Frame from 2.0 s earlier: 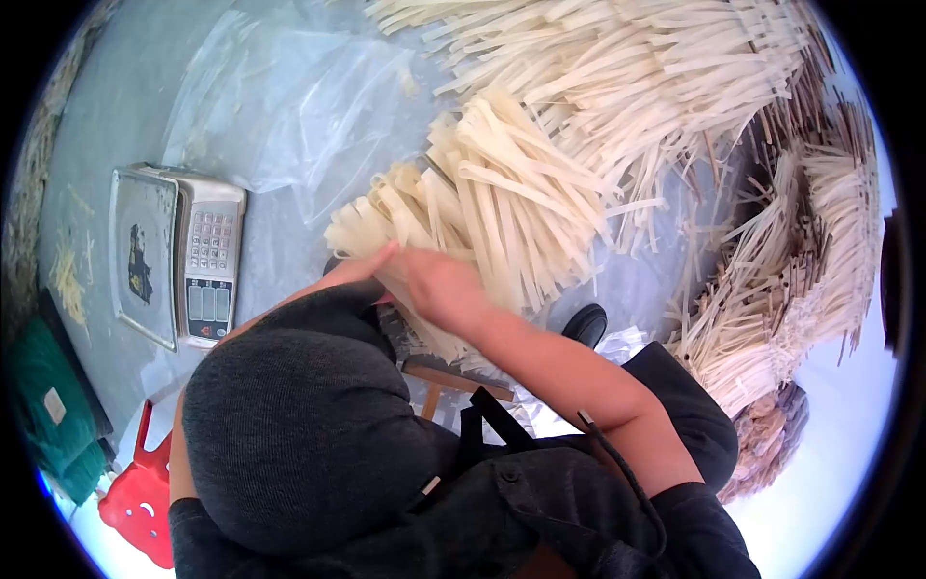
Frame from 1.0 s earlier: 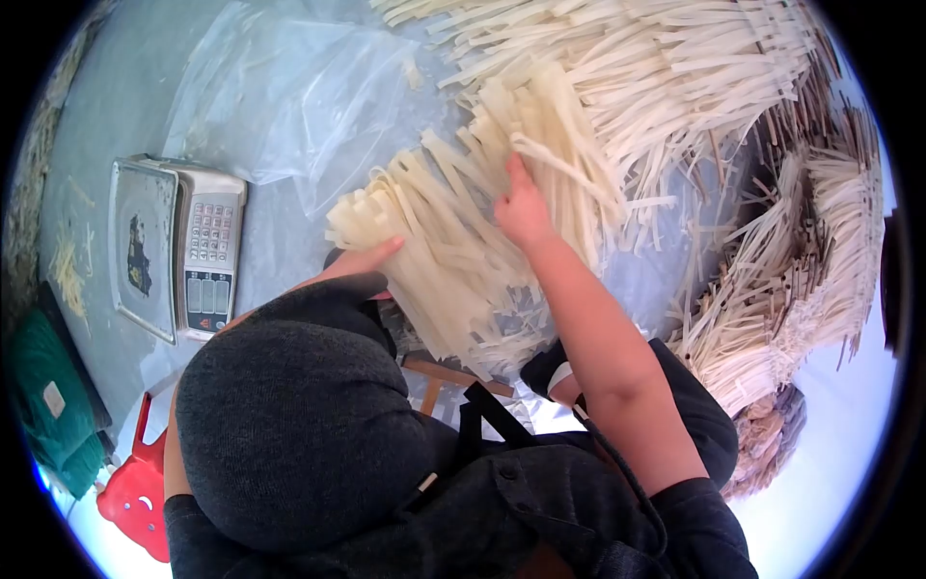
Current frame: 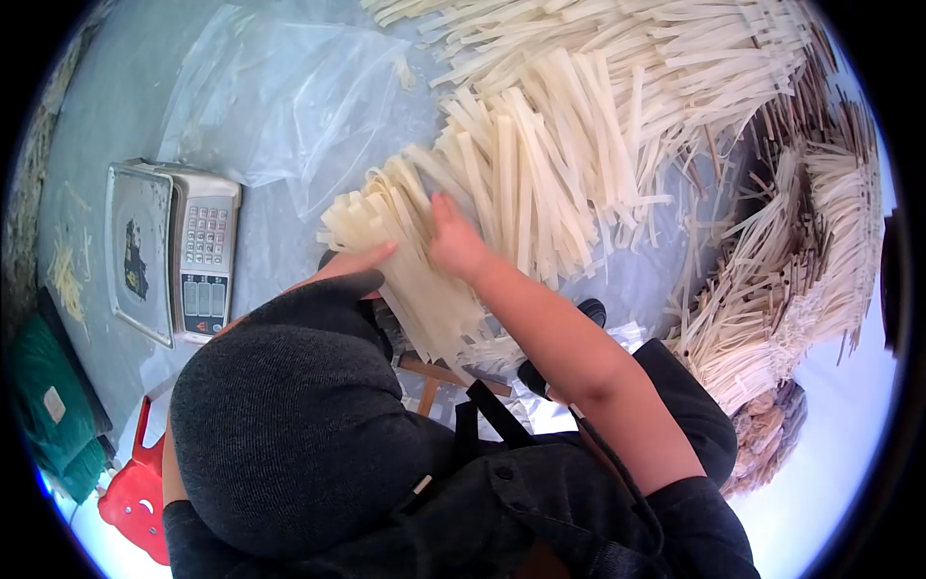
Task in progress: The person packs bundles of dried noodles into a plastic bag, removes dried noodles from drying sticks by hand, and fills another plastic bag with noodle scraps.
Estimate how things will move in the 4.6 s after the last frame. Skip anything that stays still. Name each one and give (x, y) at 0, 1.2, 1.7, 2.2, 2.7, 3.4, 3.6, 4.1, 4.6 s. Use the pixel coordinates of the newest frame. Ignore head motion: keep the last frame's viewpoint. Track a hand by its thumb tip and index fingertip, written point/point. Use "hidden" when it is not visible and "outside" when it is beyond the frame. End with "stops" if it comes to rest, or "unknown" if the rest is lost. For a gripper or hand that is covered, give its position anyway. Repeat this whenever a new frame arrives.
clear plastic bag: (284, 104) (284, 104) (284, 104) (284, 104) (284, 104) (284, 104) (284, 104) (253, 86) (265, 106)
large bundle of dried noodles: (409, 261) (420, 257) (435, 233) (430, 253) (407, 183) (359, 174) stops
left hand: (392, 238)/(394, 239) (399, 237)/(400, 238) (422, 234)/(411, 224) (414, 256)/(410, 227) (382, 187)/(369, 173) (312, 208)/(304, 192) (277, 119)/(270, 84) (273, 122)/(276, 107) (258, 165)/(231, 150)
right hand: (435, 230)/(436, 196) (408, 267)/(441, 212) (425, 245)/(459, 200) (423, 260)/(434, 209) (398, 178)/(401, 142) (341, 170)/(370, 131) (342, 169)/(369, 128) (342, 171)/(368, 131) (345, 171)/(362, 129)

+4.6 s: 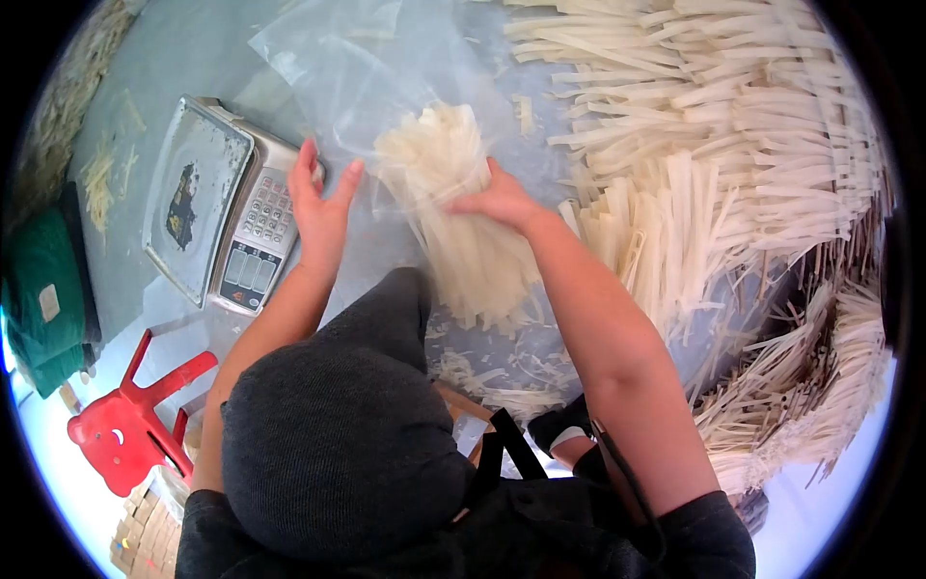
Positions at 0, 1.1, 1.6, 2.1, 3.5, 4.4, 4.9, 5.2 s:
clear plastic bag: (379, 101) (424, 196) (417, 183) (419, 186) (418, 194) (388, 178) (408, 180) (400, 179)
large bundle of dried noodles: (457, 211) (440, 256) (474, 269) (474, 273) (473, 268) (457, 262) stops
handful of dried noodles: hidden (613, 274) (613, 274) (615, 270) (636, 278) (548, 285) (552, 263) (509, 225)
left hand: (366, 171)/(337, 143) (478, 243)/(492, 219) (470, 254)/(478, 234) (468, 255)/(479, 235) (481, 290)/(500, 252) (447, 192)/(461, 188) (495, 272)/(510, 256) (504, 282)/(523, 258)
right hand: (449, 207)/(470, 162) (429, 262)/(429, 223) (616, 287)/(672, 270) (578, 300)/(635, 267) (627, 306)/(651, 275) (538, 311)/(547, 276) (544, 295)/(558, 249) (492, 256)/(508, 194)

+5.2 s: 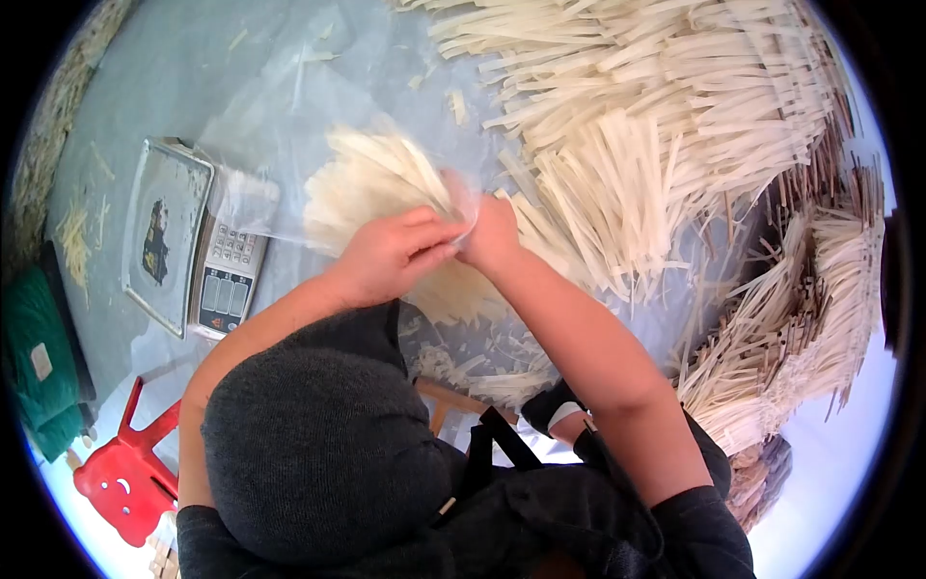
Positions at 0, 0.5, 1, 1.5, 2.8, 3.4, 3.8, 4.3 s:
clear plastic bag: (336, 166) (347, 172) (344, 174) (342, 176) (357, 181) stops
handful of dried noodles: (449, 200) (454, 181) (441, 202) (459, 183) stops
handful of dried noodles: hidden hidden hidden (581, 214) (591, 212) (590, 211) (576, 224) (582, 277)
left hand: (447, 247)/(461, 222) (390, 132)/(379, 96) (382, 140)/(376, 125) (384, 137)/(380, 136) (401, 171)/(405, 162) (400, 173)/(406, 161) (414, 185)/(421, 164) (436, 208)/(454, 173)
right hand: (442, 236)/(447, 176) (437, 220)/(459, 153) (411, 232)/(426, 170) (545, 240)/(550, 241) (570, 240)/(597, 200) (572, 235)/(598, 184) (564, 239)/(583, 210) (571, 284)/(590, 263)

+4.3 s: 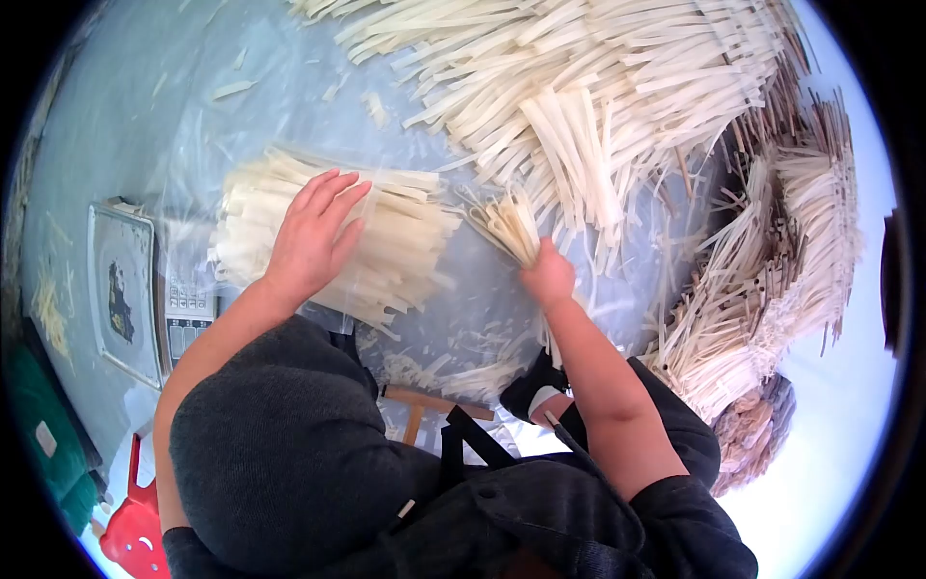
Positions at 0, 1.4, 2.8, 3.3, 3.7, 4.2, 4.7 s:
clear plastic bag: (272, 220) (272, 220) (246, 228) (231, 235) (236, 240) (251, 237) (274, 243)
handful of dried noodles: (532, 261) (536, 267) (415, 271) (386, 252) (306, 286) (317, 295) (335, 301)
left hand: (355, 225)/(365, 187) (469, 254)/(498, 199) (324, 268)/(324, 252) (323, 272)/(325, 255) (327, 310)/(334, 296) (309, 289)/(310, 277) (243, 232)/(218, 208)
right hand: (523, 269)/(539, 245) (533, 278)/(545, 242) (415, 291)/(408, 255) (388, 265)/(376, 236) (307, 290)/(284, 264) (332, 302)/(311, 272) (462, 282)/(464, 282)

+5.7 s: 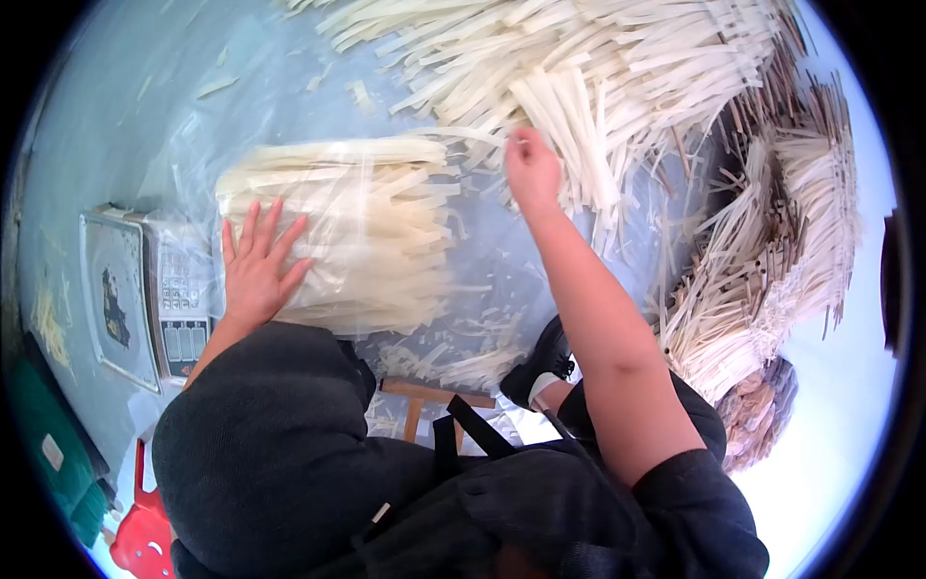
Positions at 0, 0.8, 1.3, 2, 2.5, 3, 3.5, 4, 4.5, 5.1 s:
clear plastic bag: (282, 229) (282, 228) (281, 227) (278, 234) (272, 231) (266, 232) (281, 235) (288, 229) (285, 218) (390, 258)
handful of dried noodles: (570, 138) (568, 129) (546, 171) (466, 227) (456, 240) (355, 244) (338, 247) (339, 241) (335, 243) hidden
right hand: (511, 148)/(514, 144) (552, 150)/(606, 111) (542, 195)/(554, 186) (463, 238)/(474, 220) (462, 241)/(459, 221) (355, 265)/(343, 238) (462, 179)/(481, 165) (417, 195)/(434, 183) (488, 227)/(493, 203) (709, 352)/(709, 318)

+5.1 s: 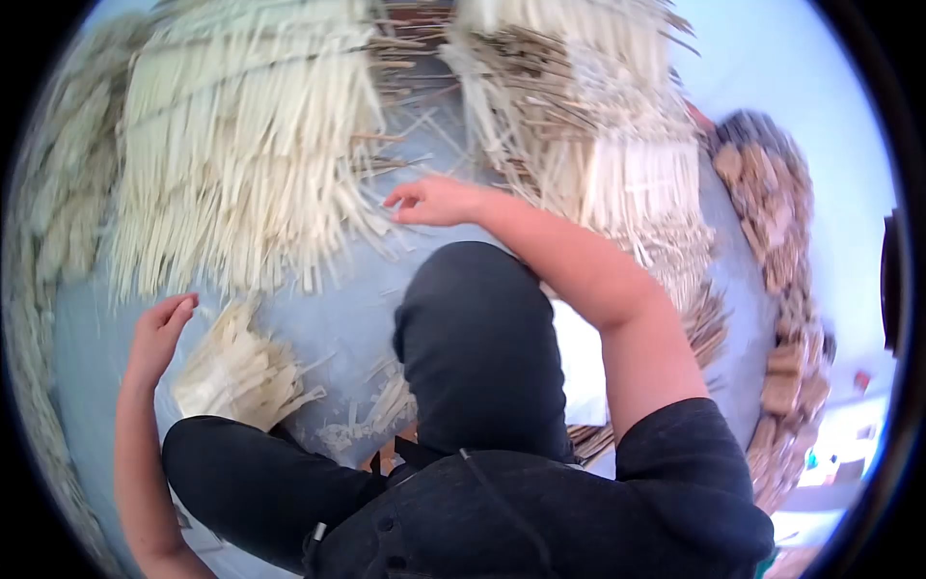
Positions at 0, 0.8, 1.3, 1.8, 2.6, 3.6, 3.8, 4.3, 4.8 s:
drying stick hung with noodles: (608, 139) (656, 132) (654, 136) (641, 146) (617, 88) (344, 181) (360, 201) (391, 169) (321, 175)
left hand: (188, 306)/(195, 299) (571, 153)/(575, 155) (564, 140)/(568, 145) (547, 192)/(532, 179) (410, 157)/(376, 165) (130, 284)/(130, 286) (175, 263)/(182, 264) (153, 271)/(163, 272) (164, 256)/(179, 251)
right hand: (397, 224)/(389, 208) (552, 146)/(544, 148) (594, 144)/(587, 148) (464, 196)/(462, 201) (647, 149)/(680, 123) (347, 192)/(341, 175) (356, 216)/(352, 201) (578, 159)/(577, 164) (480, 158)/(468, 157)

